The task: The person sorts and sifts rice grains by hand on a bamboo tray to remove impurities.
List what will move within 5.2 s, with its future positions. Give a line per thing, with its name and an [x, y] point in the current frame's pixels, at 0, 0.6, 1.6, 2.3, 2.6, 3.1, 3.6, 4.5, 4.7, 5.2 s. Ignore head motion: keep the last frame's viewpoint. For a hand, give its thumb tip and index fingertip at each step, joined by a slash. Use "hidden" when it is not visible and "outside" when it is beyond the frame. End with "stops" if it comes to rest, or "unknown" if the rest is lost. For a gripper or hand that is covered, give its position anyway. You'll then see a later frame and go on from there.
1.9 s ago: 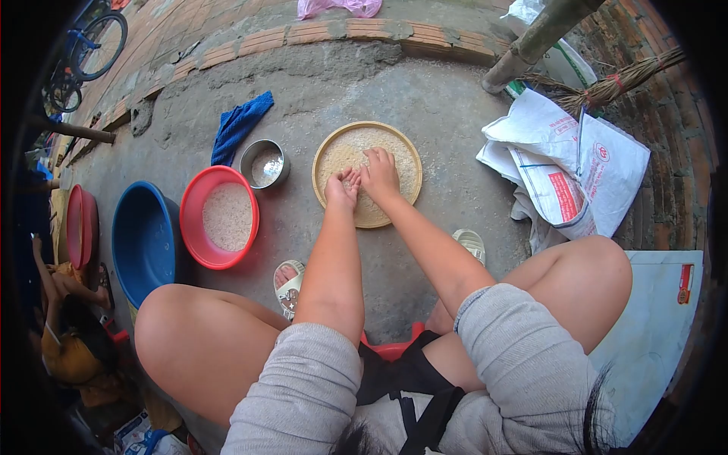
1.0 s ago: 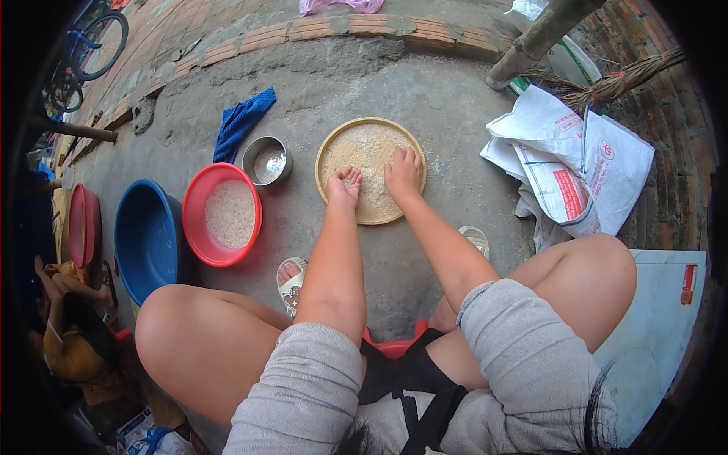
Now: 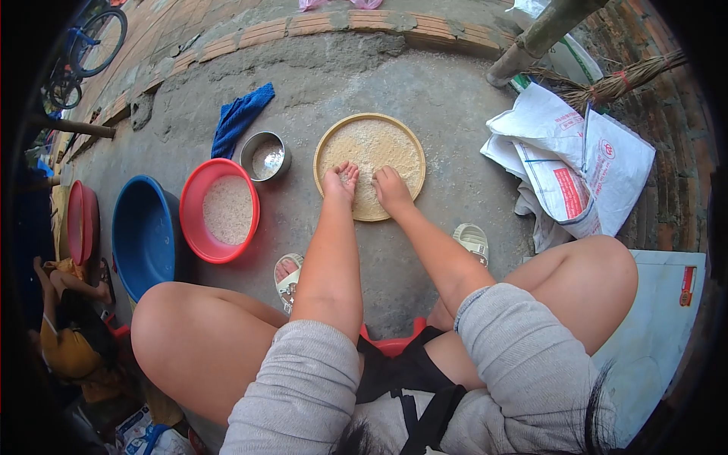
round bamboo tray with rice: [369, 166] [369, 166] [369, 166] [369, 166] [368, 167] [331, 176] [346, 173] [364, 179] stops
left hand: [338, 167]/[346, 162] [339, 166]/[347, 162] [341, 164]/[349, 160] [273, 152]/[269, 156] [324, 190]/[320, 190] [282, 201]/[279, 199] [295, 195]/[298, 196] [314, 197]/[311, 198] [318, 197]/[312, 195] [354, 164]/[336, 150]
right hand: [373, 184]/[375, 175] [385, 175]/[385, 167] [348, 172]/[348, 168] [391, 164]/[394, 155] [419, 163]/[430, 154] [389, 160]/[397, 161] [411, 158]/[419, 163] [417, 174]/[423, 178] stops

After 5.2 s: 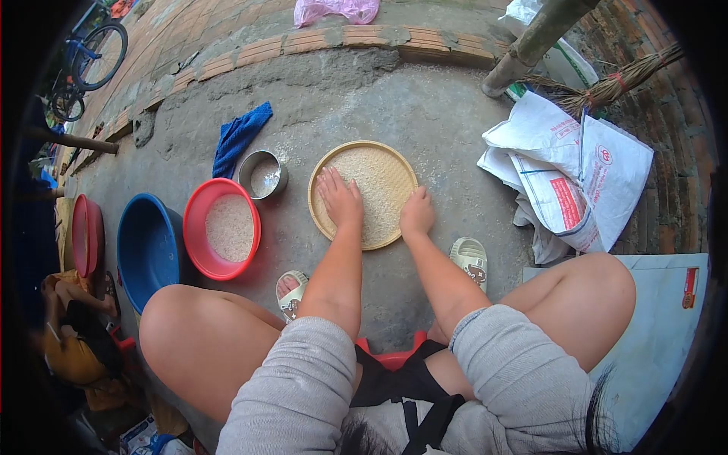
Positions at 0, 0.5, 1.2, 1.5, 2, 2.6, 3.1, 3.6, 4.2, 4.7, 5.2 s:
left hand: [351, 182]/[333, 169] [398, 216]/[397, 197] [370, 169]/[367, 162] [375, 206]/[370, 198] [355, 220]/[356, 218] [389, 182]/[390, 176] [373, 191]/[367, 178] [352, 208]/[353, 204] [353, 211]/[351, 204] [358, 191]/[357, 188] [366, 182]/[363, 182]
right hand: [413, 193]/[419, 195] [410, 192]/[419, 192] [371, 149]/[359, 148] [371, 196]/[361, 194] [378, 180]/[367, 179] [390, 172]/[382, 170] [393, 183]/[386, 182] [401, 187]/[391, 188] [400, 183]/[390, 183] [389, 185]/[383, 185] [394, 186]/[389, 185]

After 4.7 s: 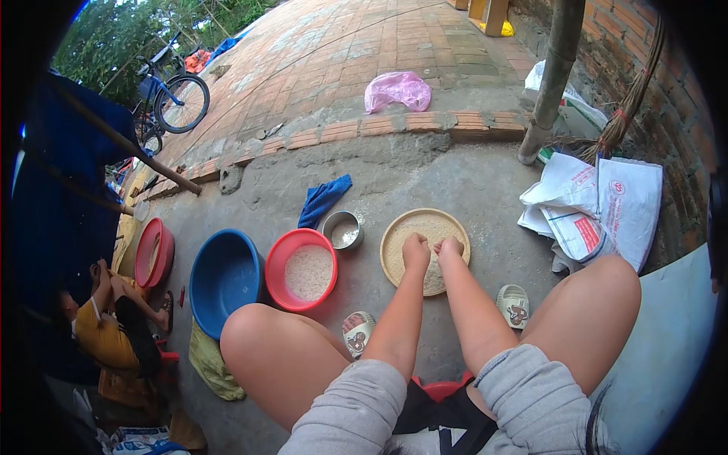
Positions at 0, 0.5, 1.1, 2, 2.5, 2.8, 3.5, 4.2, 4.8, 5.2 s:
left hand: [421, 243]/[420, 241] [427, 237]/[425, 237] [446, 238]/[446, 237] [432, 237]/[432, 234] [393, 267]/[395, 268] [383, 276]/[380, 280] [372, 286]/[365, 289] [374, 291]/[369, 294] [384, 259]/[392, 261] [378, 256]/[387, 250]
right hand: [445, 240]/[440, 240] [449, 241]/[445, 241] [448, 236]/[442, 235] [435, 238]/[428, 237] [410, 239]/[404, 238] [380, 239]/[373, 240] [364, 216]/[362, 217] [411, 263]/[417, 256] [395, 261]/[397, 259] [404, 253]/[405, 248]

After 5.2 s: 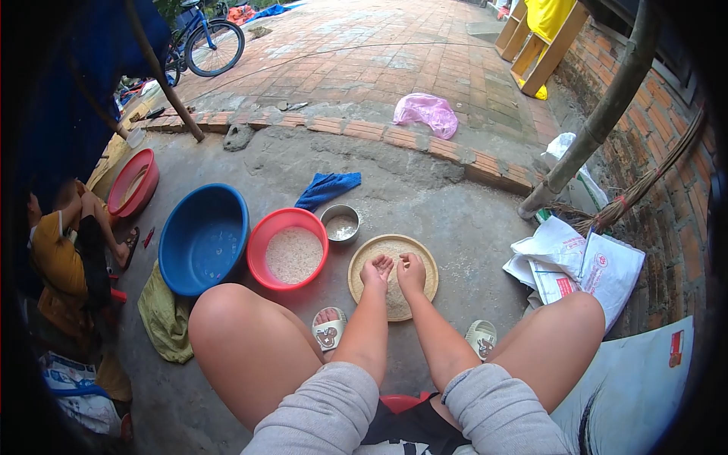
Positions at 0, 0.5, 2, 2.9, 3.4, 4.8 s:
left hand: [372, 259]/[381, 255] [374, 257]/[389, 256] [374, 255]/[385, 253] [374, 256]/[384, 255] [378, 254]/[386, 252] [345, 280]/[336, 284]
right hand: [399, 263]/[401, 258] [407, 289]/[408, 286] [401, 264]/[405, 261] [399, 266]/[401, 261] [397, 274]/[399, 273] [440, 276]/[446, 272]

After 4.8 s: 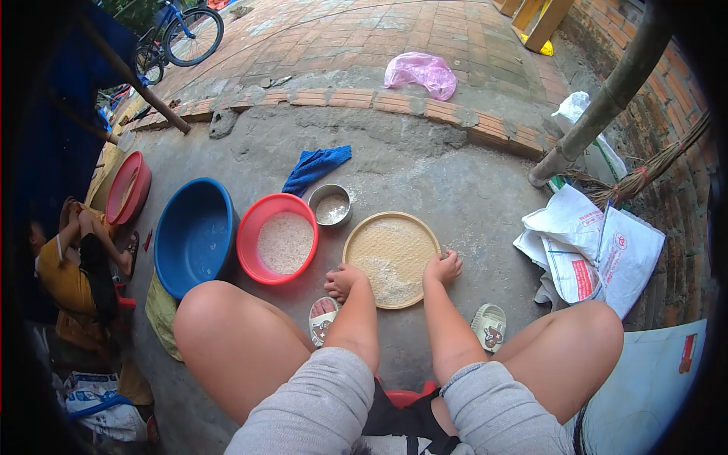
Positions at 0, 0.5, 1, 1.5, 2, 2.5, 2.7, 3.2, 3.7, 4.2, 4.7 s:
round bamboo tray with rice: [391, 259] [425, 231] [443, 83] [459, 129] [443, 142] [447, 150] [454, 155] [448, 151] [431, 149] [383, 147] [398, 136]
left hand: [338, 269]/[329, 273] [376, 217]/[371, 215] [356, 65]/[358, 73] [375, 98]/[375, 102] [374, 110]/[377, 110] [383, 107]/[387, 109] [389, 118]/[389, 120] [417, 125]/[412, 113] [418, 174]/[412, 165] [380, 182]/[381, 175] [321, 141]/[320, 138]
right hand: [443, 258]/[449, 253] [474, 241]/[480, 245] [526, 92]/[527, 102] [539, 130]/[539, 140] [520, 156]/[516, 161] [515, 154]/[509, 165] [522, 151]/[515, 157] [516, 148]/[509, 151] [496, 144]/[490, 148] [441, 131]/[437, 134] [449, 128]/[450, 132]

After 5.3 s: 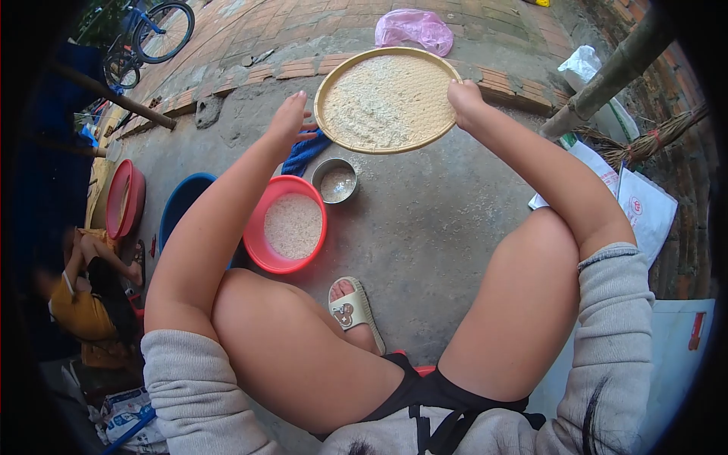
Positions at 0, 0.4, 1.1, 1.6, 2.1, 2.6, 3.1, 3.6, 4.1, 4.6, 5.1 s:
round bamboo tray with rice: [389, 100] [446, 120] [481, 100] [488, 105] [508, 117] [491, 123] [482, 187] [438, 220] [435, 221] [430, 229] [430, 229]
left hand: [304, 93]/[302, 99] [367, 103]/[364, 107] [394, 65]/[395, 62] [398, 65]/[401, 69] [419, 74]/[421, 77] [408, 83]/[406, 84] [430, 158]/[426, 160] [403, 206]/[393, 197] [464, 244]/[465, 230] [423, 211]/[425, 210] [415, 214]/[416, 210]
right hand: [450, 81]/[449, 85] [502, 99]/[490, 106] [539, 99]/[530, 101] [545, 108]/[538, 105] [548, 101]/[551, 78] [534, 93]/[542, 81] [527, 176]/[530, 172] [481, 207]/[483, 200] [477, 206]/[480, 199] [433, 192]/[433, 194] [417, 195]/[408, 196]

